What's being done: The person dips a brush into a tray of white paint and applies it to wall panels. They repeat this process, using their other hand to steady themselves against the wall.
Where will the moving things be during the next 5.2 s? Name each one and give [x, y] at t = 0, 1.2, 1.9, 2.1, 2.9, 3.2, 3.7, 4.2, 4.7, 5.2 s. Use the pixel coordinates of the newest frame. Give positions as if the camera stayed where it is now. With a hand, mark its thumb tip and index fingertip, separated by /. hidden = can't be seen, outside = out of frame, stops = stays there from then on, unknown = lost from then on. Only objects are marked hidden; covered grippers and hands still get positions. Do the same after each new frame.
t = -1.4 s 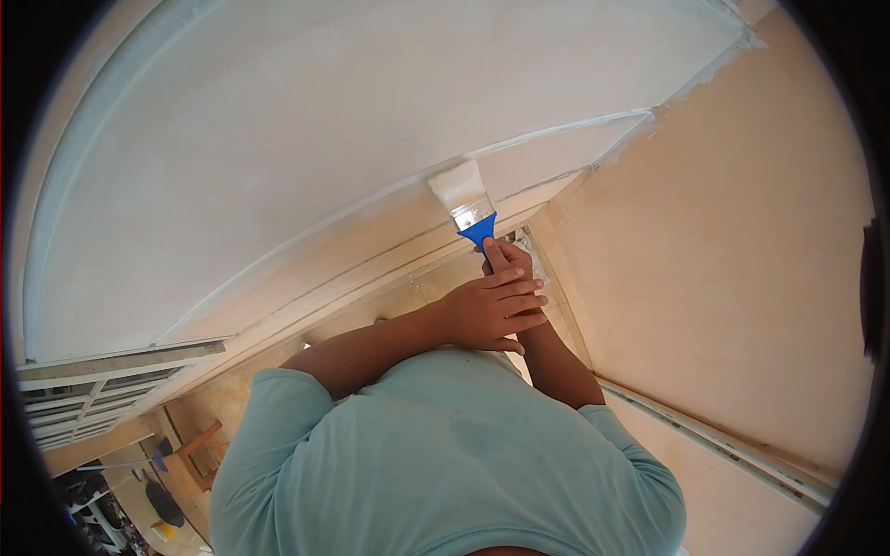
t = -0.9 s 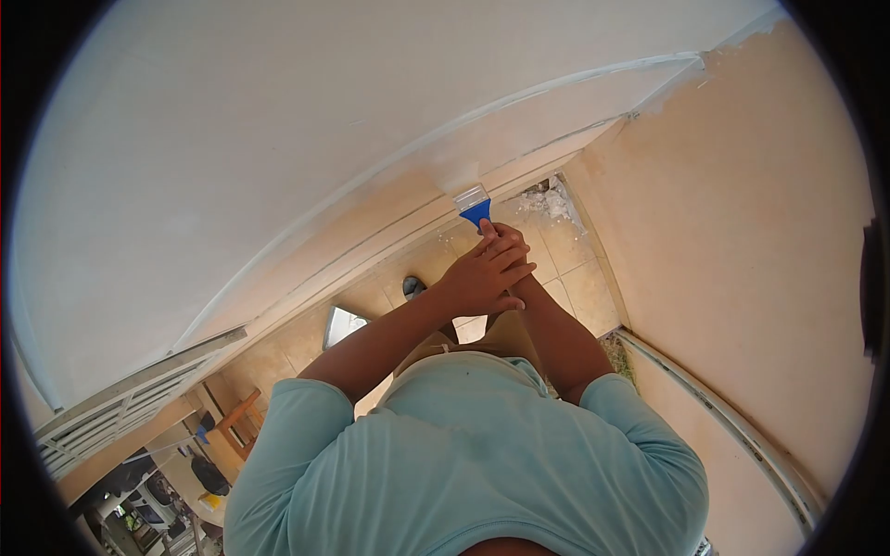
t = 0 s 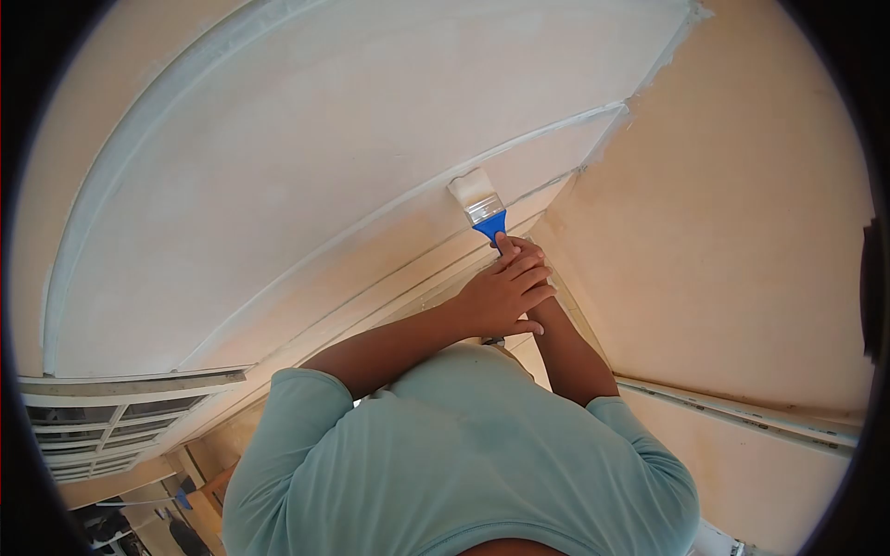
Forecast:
blue-handled paintbrush: [488, 218] [478, 258] [498, 217] [490, 217] [476, 256] [476, 228] [481, 221] [477, 218] [465, 213] [462, 222]
left hand: [538, 329]/[551, 288] [513, 331]/[522, 296] [553, 330]/[567, 288] [546, 329]/[557, 291] [517, 313]/[525, 280] [528, 319]/[544, 278] [526, 352]/[553, 305] [546, 324]/[563, 278] [544, 331]/[565, 279] [523, 342]/[543, 303]
right hand: [498, 232]/[493, 248] [477, 264]/[481, 282] [507, 232]/[513, 258] [501, 234]/[499, 256] [480, 262]/[486, 281] [487, 239]/[490, 260] [495, 238]/[491, 257] [492, 230]/[496, 252] [488, 230]/[489, 241] [475, 239]/[471, 251]

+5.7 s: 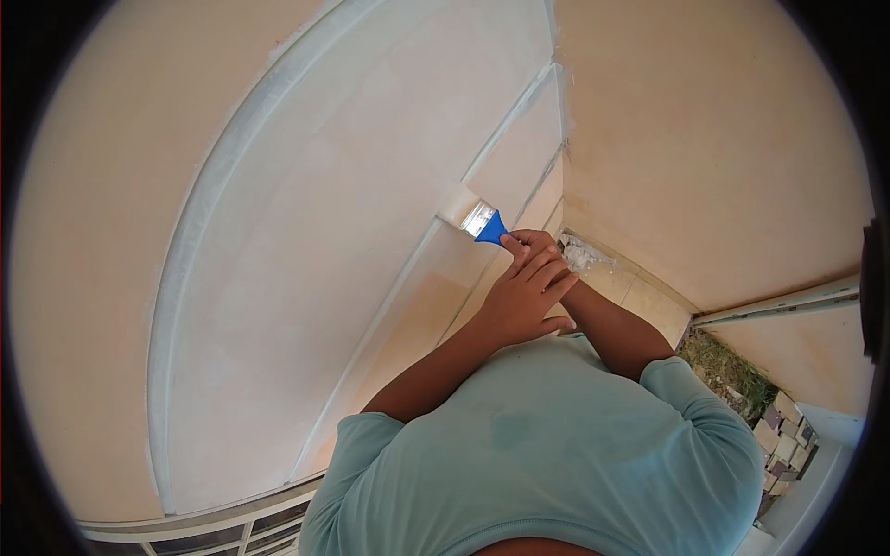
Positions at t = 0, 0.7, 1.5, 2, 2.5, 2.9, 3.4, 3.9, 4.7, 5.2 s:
blue-handled paintbrush: [487, 225] [474, 231] [478, 220] [436, 268] [438, 270] [439, 267] [437, 268] [438, 266] [438, 265] [424, 278]
left hand: [568, 321]/[575, 275] [578, 273]/[581, 227] [570, 317]/[573, 267] [568, 305]/[566, 249] [548, 342]/[551, 288] [548, 348]/[555, 294] [524, 379]/[537, 332] [508, 385]/[522, 346] [523, 371]/[533, 325] [519, 405]/[526, 354]
right hand: [502, 236]/[504, 248] [494, 232]/[501, 237] [498, 233]/[503, 230] [460, 277]/[464, 269] [460, 281]/[466, 272] [463, 279]/[469, 275] [458, 292]/[463, 277] [450, 290]/[456, 274] [457, 284]/[457, 268] [450, 288]/[448, 261]

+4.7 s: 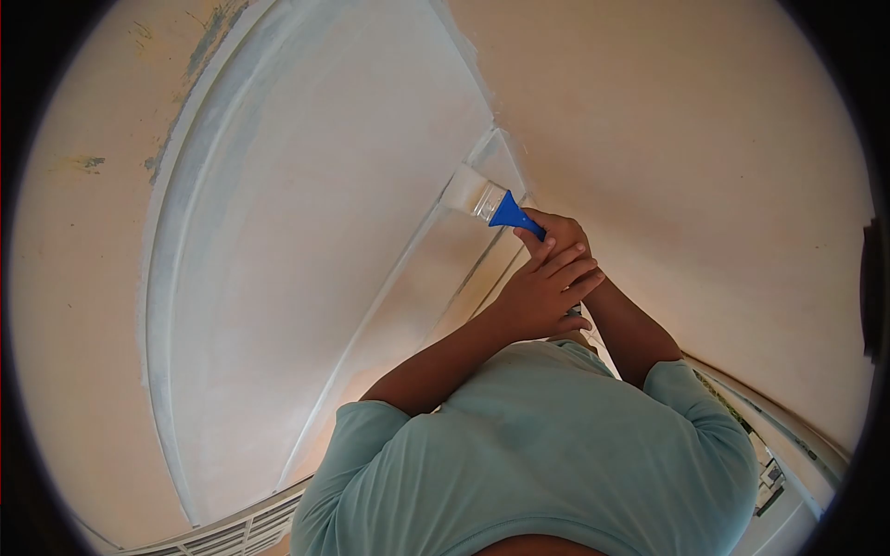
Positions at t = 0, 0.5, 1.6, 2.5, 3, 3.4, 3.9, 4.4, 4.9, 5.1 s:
blue-handled paintbrush: [501, 208] [493, 214] [476, 231] [529, 256] [525, 329] [499, 356] [465, 361] [573, 339] [509, 392] [511, 377]
left hand: [583, 326]/[599, 276] [587, 357]/[602, 299] [533, 363]/[551, 320] [511, 348]/[500, 326] [489, 493]/[488, 495] [557, 506]/[560, 508] [478, 497]/[491, 499] [427, 470]/[436, 473] [417, 462]/[420, 464] [390, 456]/[401, 461]
right hand: [519, 230]/[519, 214] [521, 227]/[521, 199] [487, 248]/[493, 247] [539, 267]/[546, 266] [528, 338]/[533, 343] [508, 364]/[517, 347] [478, 366]/[485, 353] [577, 357]/[590, 355] [520, 408]/[530, 396] [520, 396]/[532, 385]

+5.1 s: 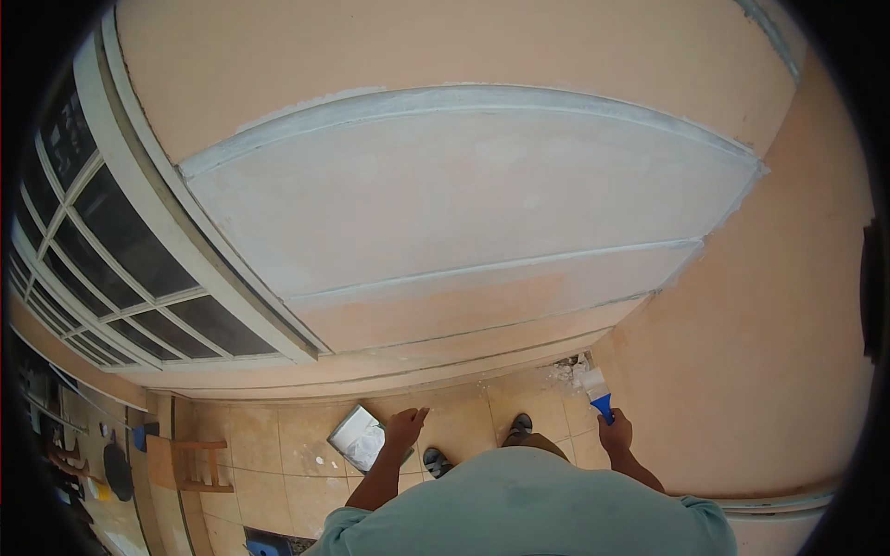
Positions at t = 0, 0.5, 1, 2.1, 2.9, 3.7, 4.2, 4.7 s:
blue-handled paintbrush: [599, 399] [605, 357] [615, 354] [622, 355] [628, 359] [631, 368] [572, 364] [582, 363]
left hand: [428, 409]/[421, 424] [486, 333]/[477, 346] [639, 221]/[608, 222] [709, 239]/[728, 216] [705, 224]/[722, 205] [578, 347]/[571, 341] [473, 459]/[461, 449] [503, 455]/[494, 461]
right hand: [600, 417]/[610, 413] [610, 369]/[615, 366] [620, 364]/[620, 365] [625, 366]/[626, 367] [631, 371]/[631, 373] [632, 379]/[635, 378] [579, 379]/[582, 376] [585, 379]/[585, 384]

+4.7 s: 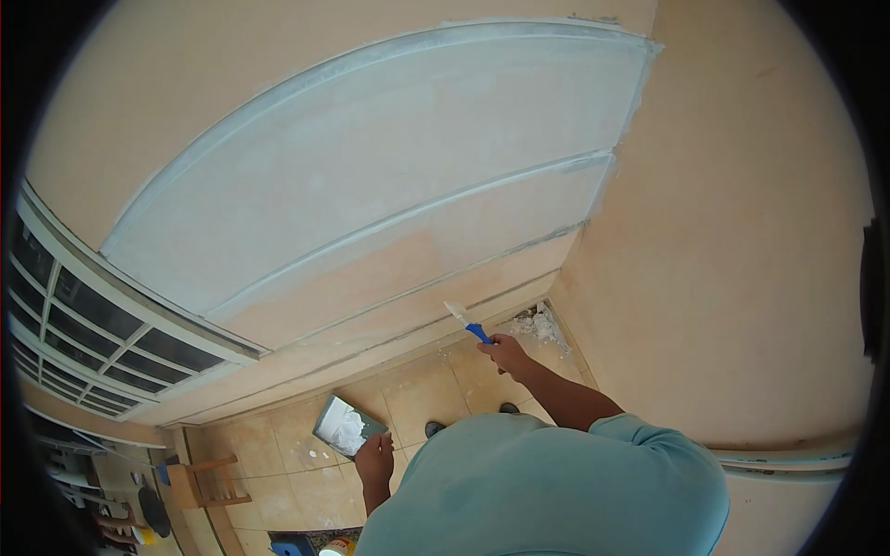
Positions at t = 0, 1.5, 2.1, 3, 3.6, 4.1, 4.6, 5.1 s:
blue-handled paintbrush: [471, 327] [351, 393] [309, 403] [338, 423] [343, 420] [342, 428] [352, 426] [347, 422]
left hand: [389, 435]/[386, 441] [314, 489]/[312, 490] [299, 460]/[299, 462] [341, 457]/[336, 455] [353, 449]/[350, 448] unknown
right hand: [476, 345]/[482, 350] [359, 405]/[364, 401] [319, 404]/[320, 398] [342, 421]/[342, 417] [347, 421]/[347, 416] [347, 427]/[346, 424] [354, 422]/[358, 421] [349, 420]/[352, 419]

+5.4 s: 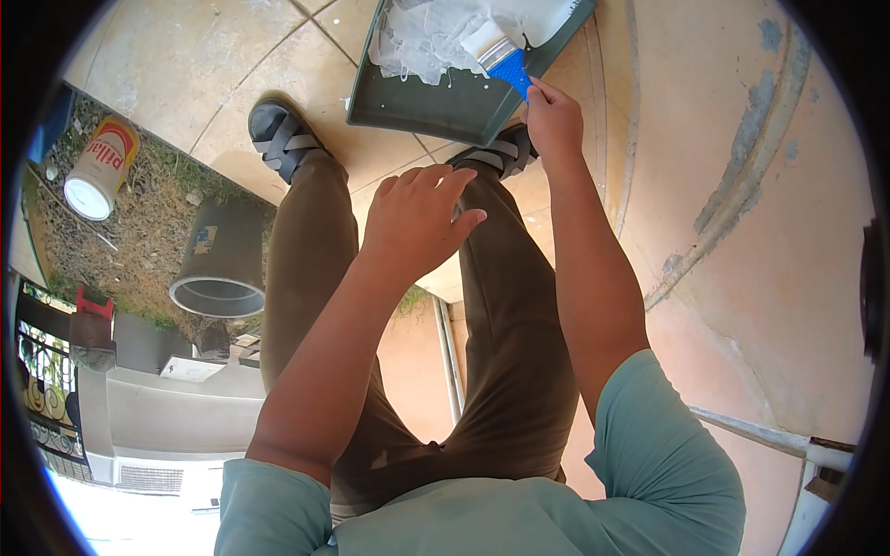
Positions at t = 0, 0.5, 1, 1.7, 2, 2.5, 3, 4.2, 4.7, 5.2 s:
blue-handled paintbrush: [506, 63] [524, 52] [504, 107] [669, 424] [675, 528] outside outside [597, 499] [607, 486] [622, 457]
left hand: [476, 213]/[467, 174] [476, 219]/[470, 178] [441, 228]/[436, 195] [279, 462]/[254, 439] [259, 480]/[232, 451] [134, 460]/[112, 413] [145, 476]/[122, 432] [493, 424]/[480, 393] [639, 456]/[652, 442] [618, 474]/[625, 471]
right hand: [532, 89]/[524, 83] [536, 86]/[539, 71] [529, 143]/[527, 126] [665, 439]/[676, 415] [662, 525]/[682, 509] outside outside [581, 503]/[591, 499] [594, 491]/[601, 485] [609, 460]/[614, 455]

